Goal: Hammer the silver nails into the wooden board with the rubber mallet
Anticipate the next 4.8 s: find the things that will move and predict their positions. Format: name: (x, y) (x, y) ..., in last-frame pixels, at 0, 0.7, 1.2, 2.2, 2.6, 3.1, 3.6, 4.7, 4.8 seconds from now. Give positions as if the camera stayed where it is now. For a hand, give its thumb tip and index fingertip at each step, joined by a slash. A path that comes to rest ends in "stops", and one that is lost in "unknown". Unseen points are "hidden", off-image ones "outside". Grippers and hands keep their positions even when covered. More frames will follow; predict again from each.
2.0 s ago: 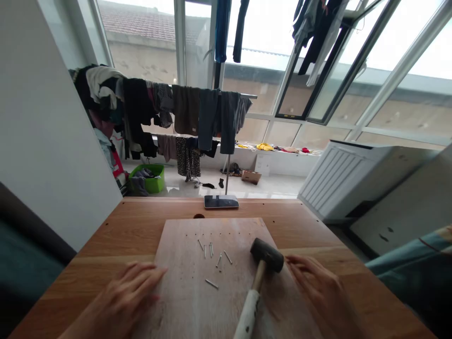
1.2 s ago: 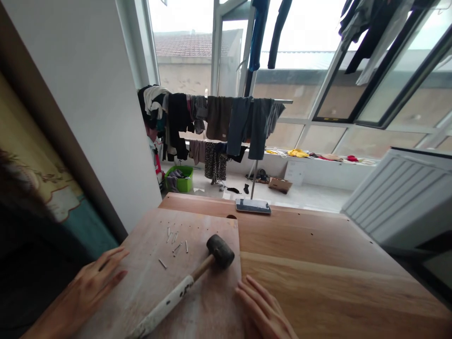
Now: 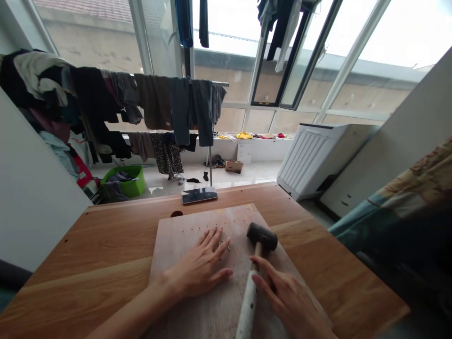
rubber mallet: (255, 265) (282, 262) (279, 261) (280, 261) (283, 254) (271, 244) (271, 245) (274, 241) (274, 240)
left hand: (230, 271)/(232, 239) (233, 261)/(242, 261) (241, 257)/(241, 264) (240, 220)/(247, 218) (239, 217)/(245, 212) (242, 217)/(249, 213) (249, 219)/(252, 216) (244, 217)/(247, 214) (244, 218)/(247, 214)
right hand: (254, 275)/(248, 259) (274, 256)/(274, 235) (272, 251)/(267, 238) (270, 251)/(267, 238) (269, 239)/(270, 245) (261, 224)/(258, 225) (261, 225)/(258, 225) (267, 224)/(263, 222) (267, 224)/(263, 222)

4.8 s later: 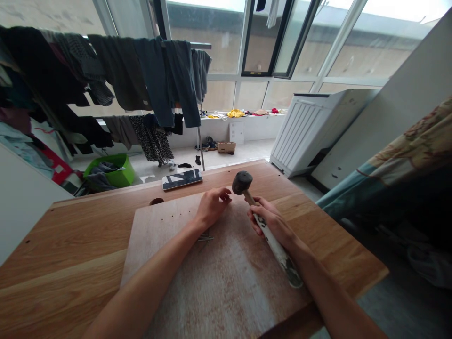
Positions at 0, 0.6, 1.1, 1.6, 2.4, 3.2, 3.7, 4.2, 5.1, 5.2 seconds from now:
rubber mallet: (259, 219) (259, 225) (257, 225) (259, 219) (260, 221) (252, 230) (255, 225) (255, 224) (240, 221) (238, 227)
right hand: (250, 205)/(247, 202) (248, 208)/(245, 205) (245, 209)/(242, 206) (250, 204)/(246, 200) (248, 205)/(244, 202) (239, 216)/(233, 212) (244, 211)/(237, 205) (244, 210)/(238, 207) (230, 204)/(225, 199) (226, 208)/(222, 203)

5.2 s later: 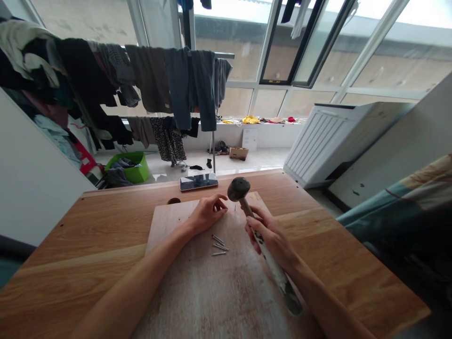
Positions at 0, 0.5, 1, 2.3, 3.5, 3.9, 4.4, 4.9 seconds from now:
rubber mallet: (257, 235) (252, 241) (259, 236) (249, 242) stops
silver nail: hidden hidden hidden (215, 240) (212, 238) (206, 233) (199, 210) (198, 211)
left hand: (224, 210)/(228, 202) (222, 210)/(224, 208) (213, 246)/(214, 243) (216, 212)/(217, 206) (203, 234)/(211, 237) (202, 235)/(208, 234) (203, 213)/(204, 212) (203, 213)/(203, 213)
right hand: (246, 215)/(239, 208) (240, 225)/(234, 219) (247, 216)/(242, 211) (236, 223)/(230, 216) stops

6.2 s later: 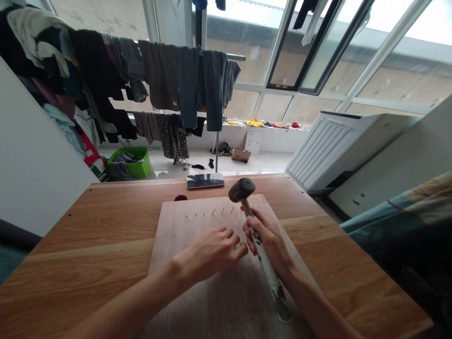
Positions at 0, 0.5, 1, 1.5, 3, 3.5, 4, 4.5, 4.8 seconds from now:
rubber mallet: (255, 234) (251, 238) (243, 243) (227, 249) (241, 243) (236, 244) (222, 248) (222, 250) (240, 236)
silver nail: (226, 250) (226, 250) (226, 250) hidden (193, 216) stops
left hand: (234, 248)/(239, 249) (203, 211)/(204, 211) (202, 213)/(206, 208) (199, 214)/(204, 206) (189, 215)/(191, 221) (195, 215)/(197, 216) (196, 214)/(196, 216) (196, 215)/(193, 215) (217, 250)/(219, 247)
right hand: (246, 215)/(244, 219) (242, 218)/(238, 218) (229, 223)/(225, 222) (216, 232)/(210, 226) (232, 222)/(227, 219) (224, 223)/(220, 220) (210, 228)/(205, 223) (209, 231)/(204, 225) (231, 215)/(227, 212)

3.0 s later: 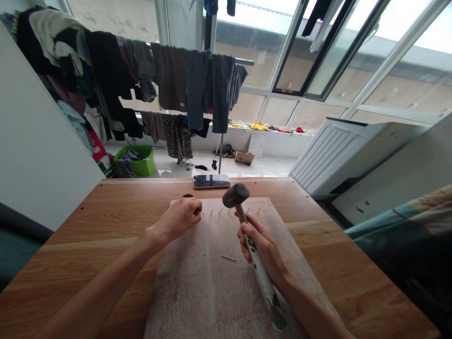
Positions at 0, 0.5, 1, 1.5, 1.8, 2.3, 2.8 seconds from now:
rubber mallet: (249, 242) (245, 243) (231, 247) (230, 248) (249, 236) (246, 237) (232, 244)
silver nail: (229, 258) (229, 258) (229, 258) (229, 258) (229, 258) (206, 232) (190, 214)
left hand: (196, 214)/(199, 219) (203, 214)/(205, 215) (203, 213)/(203, 215) (204, 214)/(200, 213) (224, 248)/(227, 246) (212, 234)/(218, 236) (193, 212)/(198, 212)
right hand: (241, 222)/(235, 219) (235, 222)/(228, 220) (220, 226)/(214, 221) (218, 230)/(213, 223) (241, 215)/(236, 212) (238, 216)/(233, 214) (222, 225)/(218, 223)

